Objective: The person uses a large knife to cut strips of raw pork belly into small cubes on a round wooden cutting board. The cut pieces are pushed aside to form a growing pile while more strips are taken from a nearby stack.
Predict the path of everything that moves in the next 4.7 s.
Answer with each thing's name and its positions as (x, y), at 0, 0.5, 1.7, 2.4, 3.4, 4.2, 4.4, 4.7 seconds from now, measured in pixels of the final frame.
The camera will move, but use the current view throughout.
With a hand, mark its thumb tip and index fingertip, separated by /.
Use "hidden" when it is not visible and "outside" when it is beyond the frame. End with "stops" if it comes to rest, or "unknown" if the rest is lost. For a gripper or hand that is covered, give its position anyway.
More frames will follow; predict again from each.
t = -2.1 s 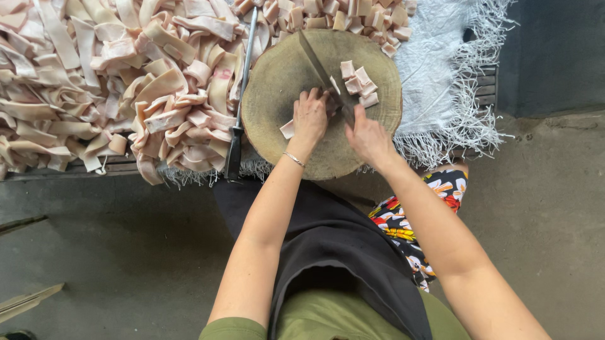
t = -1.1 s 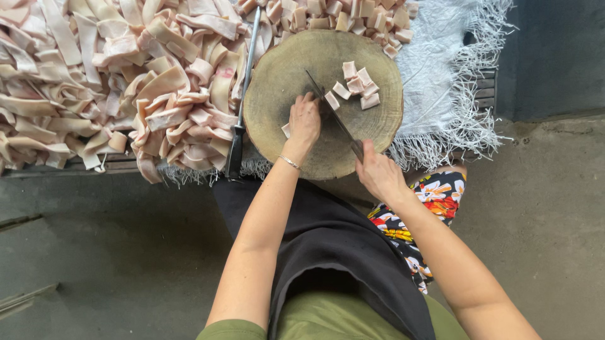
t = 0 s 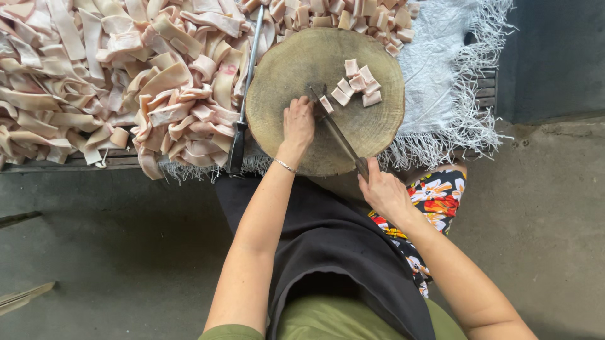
large steel cleaver: (339, 135) (316, 96) (350, 118) (335, 116) (348, 115) (331, 122) (318, 97) (318, 83)
left hand: (311, 109)/(314, 104) (314, 113)/(317, 110) (315, 119)/(313, 103) (317, 108)/(317, 107) (307, 126)/(301, 102) (314, 116)/(320, 107) (316, 117)/(322, 107) (318, 122)/(313, 103)
right hand: (360, 177)/(370, 160) (337, 139)/(348, 125) (365, 162)/(377, 148) (358, 158)/(368, 144) (364, 163)/(374, 151) (350, 165)/(362, 149) (339, 143)/(351, 126) (337, 126)/(349, 112)

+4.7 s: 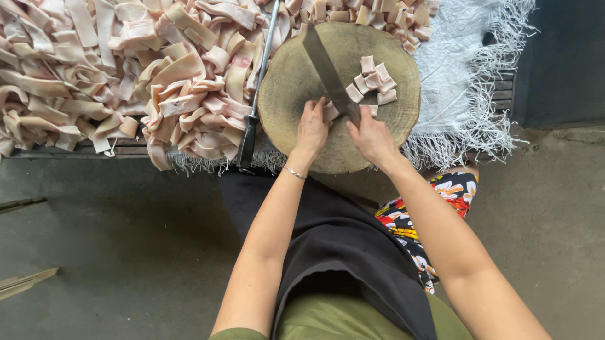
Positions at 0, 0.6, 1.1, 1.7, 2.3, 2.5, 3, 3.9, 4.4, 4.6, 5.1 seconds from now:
large steel cleaver: (332, 78) (344, 136) (317, 96) (405, 83) (358, 115) (375, 89) (370, 101) stops
raw pork strip: (327, 112) (321, 112) (319, 110) (344, 96) hidden hidden hidden hidden hidden hidden hidden
left hand: (329, 119)/(325, 99) (316, 112)/(319, 111) (322, 119)/(324, 115) (339, 99)/(340, 87) (200, 93)/(198, 82) (177, 109)/(171, 94) (206, 79)/(203, 76) (296, 92)/(289, 70) (311, 114)/(308, 103) (321, 109)/(321, 106) (301, 109)/(305, 84)
right hand: (349, 123)/(361, 109) (367, 177)/(377, 162) (339, 138)/(350, 122) (403, 129)/(409, 124) (382, 153)/(393, 141) (385, 131)/(397, 120) (382, 146)/(397, 133) stops

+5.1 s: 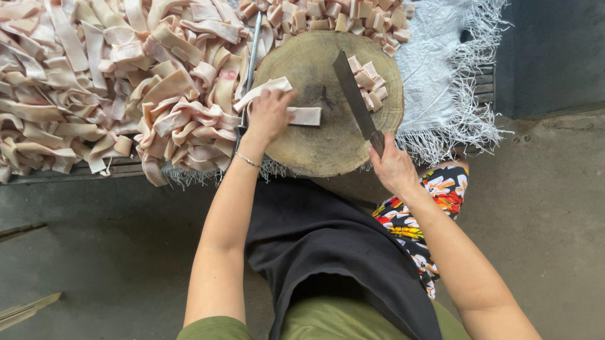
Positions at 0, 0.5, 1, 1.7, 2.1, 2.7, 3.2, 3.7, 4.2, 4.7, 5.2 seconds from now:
large steel cleaver: (357, 104) (361, 105) (358, 129) (336, 78) (350, 123) (338, 105) (352, 98) (349, 129) (326, 93) (346, 104) (350, 133)
raw pork strip: (295, 116) (326, 110) (319, 111) (320, 110) (319, 112) (315, 113) (317, 114) (316, 111) (315, 109) (318, 119) (320, 111)
left hand: (292, 118)/(294, 93) (322, 126)/(315, 101) (329, 104)/(332, 100) (333, 119)/(330, 90) (320, 109)/(323, 99) (321, 109)/(323, 104) (317, 125)/(315, 103) (321, 107)/(326, 101) (322, 109)/(323, 105) (314, 135)/(310, 103) (319, 110)/(322, 103)
right hand: (371, 149)/(383, 137) (374, 147)/(384, 136) (373, 173)/(386, 159) (354, 125)/(367, 108) (369, 165)/(379, 151) (356, 146)/(369, 134) (368, 142)/(379, 130) (367, 173)/(379, 158) (345, 137)/(357, 124) (365, 147)/(376, 135) (367, 177)/(378, 164)

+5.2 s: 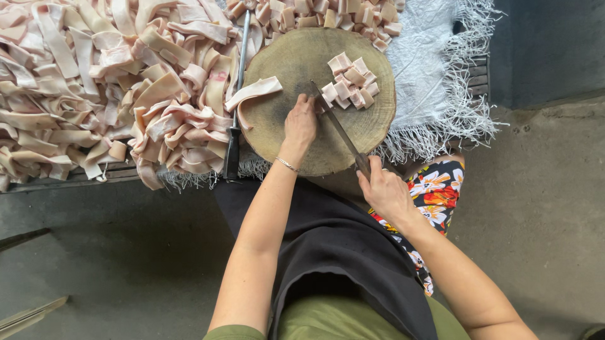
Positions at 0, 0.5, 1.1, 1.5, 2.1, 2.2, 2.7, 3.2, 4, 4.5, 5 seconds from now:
large steel cleaver: (341, 129) (325, 101) (337, 107) (338, 135) (308, 82) (306, 73) (362, 78) (332, 124) (352, 108) stops
tapered raw pork strip: (248, 99) (248, 99) (248, 99) (248, 99) (248, 99) (248, 99) (248, 99) (261, 93) (314, 110) (297, 121) (308, 118)
flat pale raw pork strip: (254, 91) (254, 91) (254, 91) (254, 91) (254, 91) (254, 91) (254, 91) (264, 88) (298, 108) (257, 113) (255, 114)
small heap of pork cubes: (353, 81) (353, 81) (353, 81) (353, 81) (353, 81) (353, 81) (334, 84) (356, 78) stops
left hand: (310, 106)/(313, 99) (313, 103)/(312, 104) (311, 114)/(302, 97) (309, 106)/(309, 105) (311, 108)/(312, 102) (314, 111)/(315, 108) (280, 101)/(273, 80) (263, 105)/(263, 101) (304, 120)/(314, 102) (264, 118)/(245, 98) (293, 128)/(301, 113)
right hand: (359, 173)/(370, 159) (345, 145)/(356, 130) (356, 151)/(366, 139) (354, 175)/(366, 161) (330, 130)/(342, 115) (325, 120)/(337, 105) (369, 112)/(373, 113) (353, 164)/(364, 151) (369, 152)/(382, 143) stops

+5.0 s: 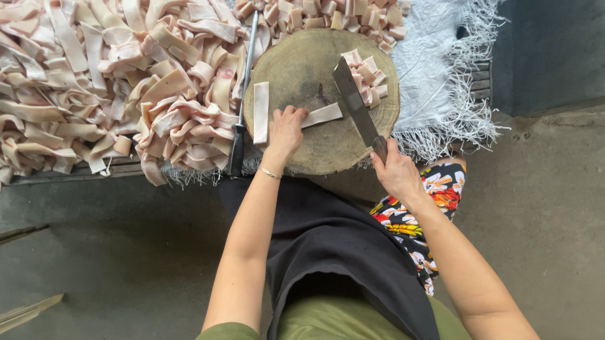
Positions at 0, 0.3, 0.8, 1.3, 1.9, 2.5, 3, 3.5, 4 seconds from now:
large steel cleaver: (358, 109) (355, 110) (343, 130) (321, 75) (340, 126) (309, 80) (341, 114) (326, 113) (311, 104)
tapered raw pork strip: (312, 118) (316, 113) (311, 119) (309, 118) (308, 113) (306, 114) (313, 106) (305, 109) (306, 114)
left hand: (297, 127)/(305, 113) (324, 111)/(324, 97) (318, 112)/(322, 105) (325, 120)/(324, 104) (312, 110)/(313, 102) (312, 116)/(315, 104) (306, 113)/(310, 102) (306, 108)/(314, 101) (302, 123)/(298, 100)
right hand: (373, 153)/(385, 143) (369, 153)/(380, 142) (361, 173)/(373, 158) (340, 121)/(353, 108) (360, 166)/(370, 152) (331, 124)/(343, 110) (359, 157)/(370, 144) (350, 158)/(359, 143) (337, 148)/(346, 130)

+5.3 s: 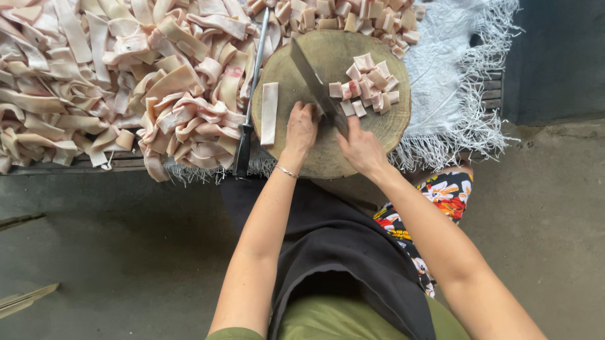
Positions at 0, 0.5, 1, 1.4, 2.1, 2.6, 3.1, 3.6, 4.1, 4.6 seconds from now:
large steel cleaver: (318, 88) (360, 106) (356, 116) (360, 116) (349, 119) (342, 121) (323, 76) (338, 132) (317, 99) (340, 111)
flat pale raw pork strip: (269, 113) (267, 110) (284, 115) (305, 123) (315, 116) (310, 118) (308, 118) (305, 118) (304, 114) (307, 121)
left hand: (316, 116)/(316, 108) (272, 115)/(258, 94) (286, 134)/(282, 113) (293, 124)/(302, 104) (324, 122)/(320, 98) (320, 111)/(324, 103) (326, 123)/(325, 102) (314, 112)/(316, 106) (313, 114)/(317, 109) (306, 133)/(305, 112)
right hand: (338, 133)/(350, 120) (375, 158)/(385, 144) (373, 161)/(384, 148) (374, 162)/(385, 149) (364, 165)/(375, 151) (358, 168)/(371, 155) (343, 123)/(355, 108) (359, 177)/(369, 162) (342, 145)/(352, 131) (360, 154)/(371, 140)

